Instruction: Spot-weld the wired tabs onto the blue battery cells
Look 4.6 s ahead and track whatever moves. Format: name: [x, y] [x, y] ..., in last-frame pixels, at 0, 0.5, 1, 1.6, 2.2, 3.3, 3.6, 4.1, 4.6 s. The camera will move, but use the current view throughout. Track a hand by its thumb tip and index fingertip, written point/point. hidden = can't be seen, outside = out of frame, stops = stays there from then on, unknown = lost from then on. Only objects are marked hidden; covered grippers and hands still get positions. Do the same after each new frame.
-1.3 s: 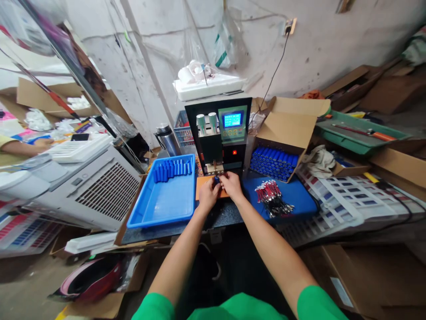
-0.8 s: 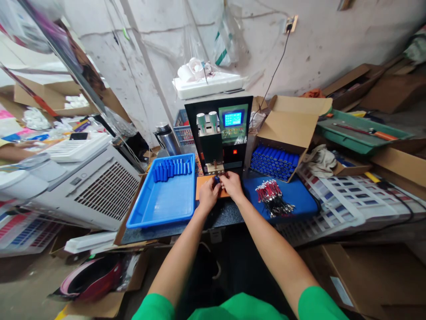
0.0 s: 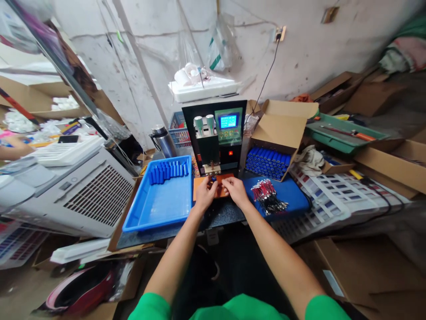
blue battery cell: [212, 180] [219, 186] [250, 145] [249, 145] hidden hidden hidden hidden hidden
red and black wire with tabs: hidden hidden hidden hidden hidden hidden [258, 180] [263, 168] [230, 187]
left hand: [217, 182]/[216, 177] [222, 186]/[221, 181] [251, 146]/[249, 142] [245, 150]/[250, 142] [245, 148]/[249, 141] [200, 196]/[201, 193] [200, 197]/[201, 194] [206, 197]/[205, 192] [231, 195]/[232, 195]
right hand: [221, 180]/[223, 184] [233, 245]/[235, 251] [235, 243]/[236, 248] [235, 242]/[235, 247] [232, 242]/[233, 247] [257, 175]/[256, 178] [255, 173]/[255, 176] [263, 156]/[263, 158] [229, 174]/[228, 176]

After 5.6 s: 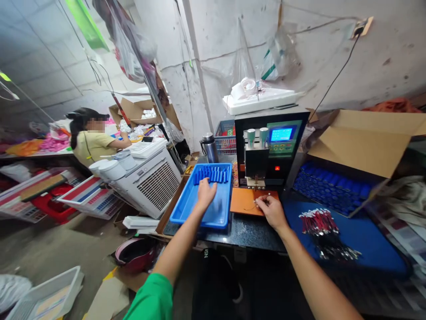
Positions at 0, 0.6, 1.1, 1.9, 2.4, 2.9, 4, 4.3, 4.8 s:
red and black wire with tabs: [260, 198] [251, 207] [251, 207] [251, 207] [254, 205] [255, 202] [256, 195] stops
bunch of blue battery cells: hidden hidden hidden [195, 181] [199, 174] [231, 175] [240, 180] stops
left hand: [216, 183]/[212, 179] [204, 183]/[194, 178] [204, 184]/[193, 178] [203, 184]/[195, 178] [203, 177]/[195, 171] [238, 175]/[234, 171] [246, 181]/[242, 176] stops

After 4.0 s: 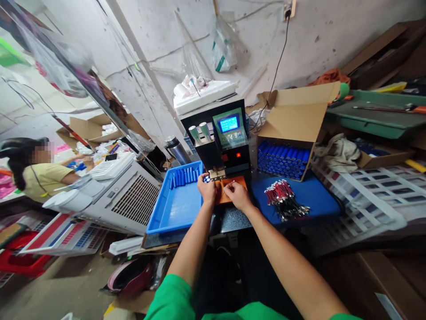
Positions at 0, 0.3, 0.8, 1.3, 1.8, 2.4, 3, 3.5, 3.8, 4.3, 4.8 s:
blue battery cell: hidden hidden hidden hidden hidden [209, 180] [219, 186] stops
left hand: [213, 178]/[209, 174] [213, 176]/[209, 173] [215, 179]/[208, 173] [214, 177]/[207, 172] [215, 181]/[203, 173] [211, 185]/[207, 186] [225, 187]/[225, 183] stops

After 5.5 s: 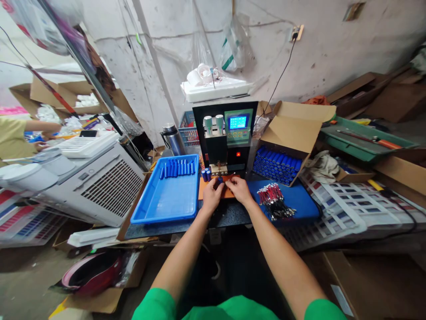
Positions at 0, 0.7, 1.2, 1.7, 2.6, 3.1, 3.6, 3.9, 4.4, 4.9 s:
left hand: [223, 182]/[222, 177] [219, 192]/[219, 191] [221, 188]/[221, 191] [224, 193]/[227, 183] [224, 182]/[224, 180] [222, 182]/[221, 177] stops

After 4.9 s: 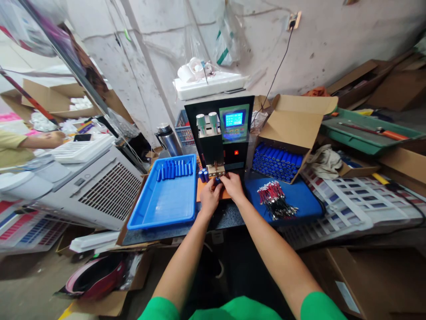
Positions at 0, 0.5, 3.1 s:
blue battery cell: [217, 180] [216, 181] [261, 143]
left hand: [220, 184]/[218, 177] [219, 183]/[218, 178] [258, 152]/[264, 141]
right hand: [220, 175]/[221, 180] [219, 175]/[219, 179] [235, 262]/[230, 258]

